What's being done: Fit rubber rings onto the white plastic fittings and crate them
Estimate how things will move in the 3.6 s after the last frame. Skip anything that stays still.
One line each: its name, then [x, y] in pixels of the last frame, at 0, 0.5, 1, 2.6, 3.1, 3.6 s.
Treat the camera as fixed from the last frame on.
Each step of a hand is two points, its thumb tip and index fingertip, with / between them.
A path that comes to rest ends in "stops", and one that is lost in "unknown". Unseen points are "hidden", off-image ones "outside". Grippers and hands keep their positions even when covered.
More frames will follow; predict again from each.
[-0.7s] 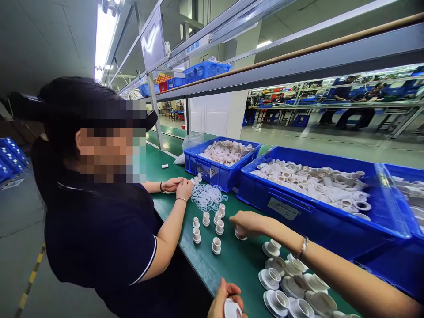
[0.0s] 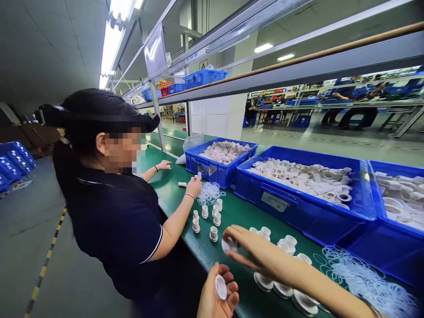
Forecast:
white plastic ring nut: [221, 287] [206, 275] [231, 239] hidden hidden hidden
white plastic fitting: [214, 234] [235, 256] hidden hidden hidden hidden
left hand: [216, 262]/[226, 267] [203, 253]/[211, 255] [209, 244]/[224, 241] unknown
right hand: [228, 251]/[224, 246] [230, 250]/[230, 252] [229, 244]/[223, 239] outside outside outside

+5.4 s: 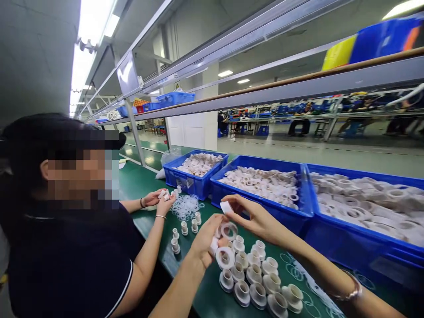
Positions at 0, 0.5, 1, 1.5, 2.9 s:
bunch of white plastic ring nuts: [224, 248] [204, 288] [217, 296] hidden [198, 300]
white plastic ring nut: [227, 208] [198, 215] hidden hidden hidden
left hand: [223, 217]/[226, 223] [173, 203]/[176, 204] [169, 198]/[174, 199] [186, 229]/[188, 217] [193, 268]/[200, 272]
right hand: [229, 211]/[223, 201] [199, 219]/[197, 213] [200, 222]/[201, 217] unknown

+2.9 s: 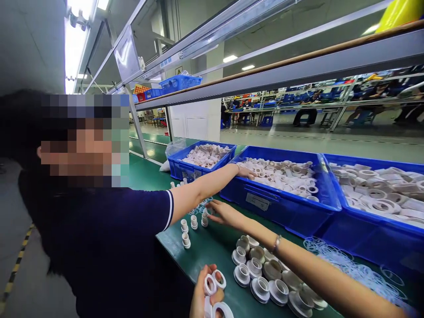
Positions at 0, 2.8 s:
bunch of white plastic ring nuts: [215, 296] [183, 301]
left hand: [207, 264]/[214, 268] [177, 272]/[182, 271]
right hand: [209, 216]/[206, 211] [195, 249]/[194, 253]

